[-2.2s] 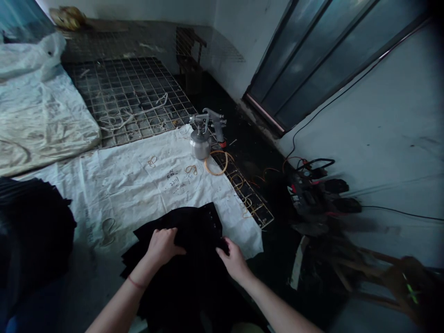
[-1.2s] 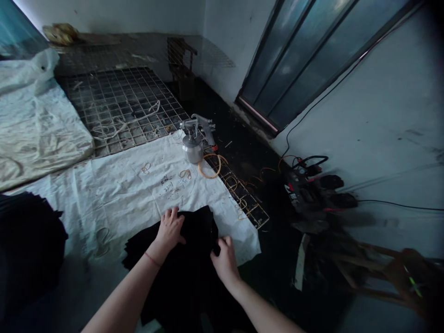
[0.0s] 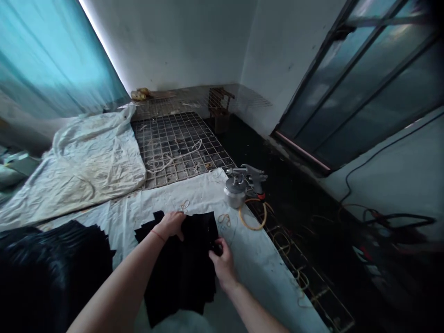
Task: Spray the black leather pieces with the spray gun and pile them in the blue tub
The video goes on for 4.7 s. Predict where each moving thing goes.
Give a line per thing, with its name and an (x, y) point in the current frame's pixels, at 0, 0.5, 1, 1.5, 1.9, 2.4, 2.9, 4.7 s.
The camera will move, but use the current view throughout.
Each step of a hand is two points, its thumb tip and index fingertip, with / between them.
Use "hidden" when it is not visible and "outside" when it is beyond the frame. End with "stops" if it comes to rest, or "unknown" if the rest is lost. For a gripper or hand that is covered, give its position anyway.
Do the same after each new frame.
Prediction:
silver spray gun: (240, 186) (240, 186) (240, 186) (240, 186) (242, 185) (239, 185) (245, 193) (275, 261)
left hand: (182, 240)/(184, 224) (189, 234)/(193, 215) (204, 248)/(197, 229) (205, 248)/(203, 230) (211, 264)/(204, 242) (205, 275)/(203, 254) (198, 263)/(200, 245) (191, 248)/(196, 244)
right hand: (212, 250)/(214, 244) (219, 254)/(217, 240) (204, 240)/(201, 223) (209, 238)/(202, 225) (248, 192)/(255, 183) (243, 185)/(245, 186) (250, 190)/(244, 188) (299, 275)/(292, 275)

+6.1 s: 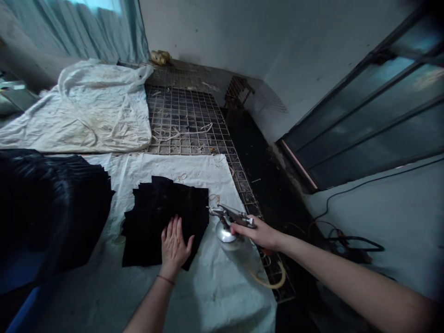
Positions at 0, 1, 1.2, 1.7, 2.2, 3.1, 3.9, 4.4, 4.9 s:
silver spray gun: (230, 225) (209, 232) (211, 208) (214, 188) (216, 190) (199, 176) (193, 179) (194, 178) (193, 188)
left hand: (190, 234)/(180, 217) (189, 234)/(178, 217) (189, 234)/(178, 217) (189, 234)/(179, 217) (189, 233)/(179, 216) (194, 206)/(192, 195) (196, 207)/(195, 199) (197, 216)/(194, 203) (199, 235)/(194, 214)
right hand: (231, 226)/(232, 233) (219, 236)/(229, 238) (221, 215)/(231, 220) (221, 201)/(229, 207) (221, 202)/(230, 206) (209, 194)/(219, 197) (202, 194)/(211, 197) (198, 191)/(208, 195) (205, 201)/(215, 204)

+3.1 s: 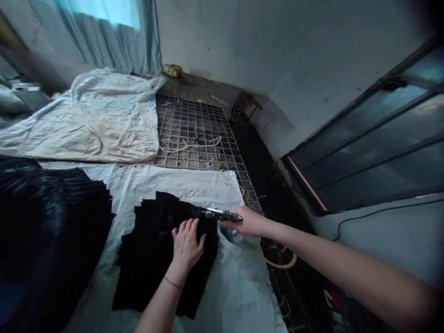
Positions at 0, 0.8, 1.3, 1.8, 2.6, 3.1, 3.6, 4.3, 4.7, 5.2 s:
small stack of black leather pieces: (165, 252) (165, 252) (165, 252) (165, 252) (165, 252) (165, 252) (165, 252) (165, 252) (175, 255) (177, 259)
silver spray gun: (227, 220) (219, 218) (218, 213) (229, 226) (236, 260) (236, 279) (239, 255) (255, 216) (257, 219) (256, 223)
left hand: (202, 232)/(199, 219) (204, 234)/(202, 222) (204, 245)/(201, 228) (207, 271)/(201, 244) (190, 303)/(193, 277) (195, 304)/(195, 276) (194, 304)/(195, 278) (161, 235)/(162, 199) (167, 232)/(180, 199) (169, 230)/(174, 218)
right hand: (222, 223)/(233, 227) (213, 221)/(223, 225) (209, 217)/(219, 223) (217, 232)/(229, 236) (234, 272)/(248, 278) (235, 304)/(252, 315) (238, 268)/(247, 276) (269, 220)/(264, 217) (277, 226)/(275, 222) (282, 237)/(280, 216)

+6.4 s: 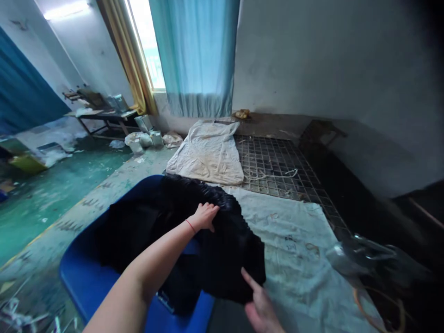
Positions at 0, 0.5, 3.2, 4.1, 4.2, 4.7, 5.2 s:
small stack of black leather pieces: (232, 257) (212, 254) hidden hidden hidden hidden hidden
thick fanned pile of black leather pieces: (208, 205) (208, 205) (208, 205) (215, 238) (215, 237) (202, 208) (190, 202)
broad pile of black leather pieces: (132, 227) (132, 227) hidden (158, 190) stops
left hand: (212, 229)/(218, 208) (148, 272)/(151, 264) unknown
right hand: (241, 266)/(234, 264) (189, 304)/(190, 302) (195, 199)/(193, 191) (239, 255)/(229, 253) (243, 250)/(230, 248) (237, 198)/(237, 197) unknown

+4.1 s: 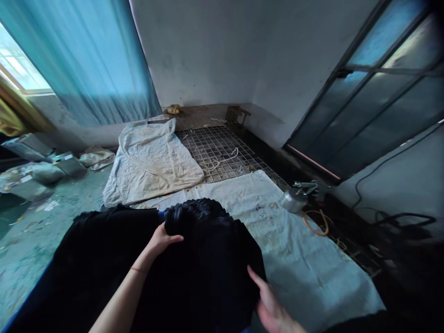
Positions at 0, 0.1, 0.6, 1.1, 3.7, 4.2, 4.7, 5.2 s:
thick fanned pile of black leather pieces: (212, 259) (210, 257) (178, 235) (252, 235) stops
small stack of black leather pieces: hidden hidden hidden hidden (344, 317) (342, 309) (355, 303) (365, 305)
left hand: (183, 237)/(177, 223) (185, 239)/(180, 223) (146, 231)/(137, 215) (91, 254)/(67, 253) unknown
right hand: (248, 265)/(235, 267) (247, 256)/(232, 261) (216, 202)/(214, 200) unknown

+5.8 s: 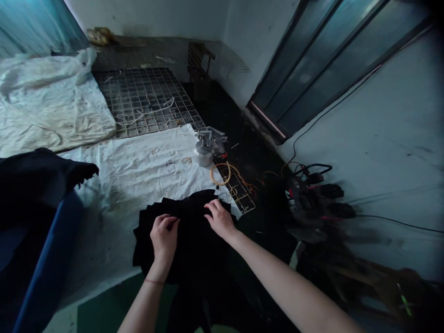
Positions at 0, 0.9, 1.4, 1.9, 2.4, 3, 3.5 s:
left hand: (177, 219)/(176, 220) (164, 238)/(161, 241) (162, 235)/(160, 238) (163, 237)/(151, 234) (163, 235)/(158, 236) (165, 256)/(162, 255) (161, 245)/(158, 247)
right hand: (206, 215)/(204, 209) (201, 224)/(199, 223) (195, 219)/(195, 217) (199, 218)/(195, 209) (194, 214)/(187, 209) (198, 226)/(195, 225) (193, 227)/(192, 223)

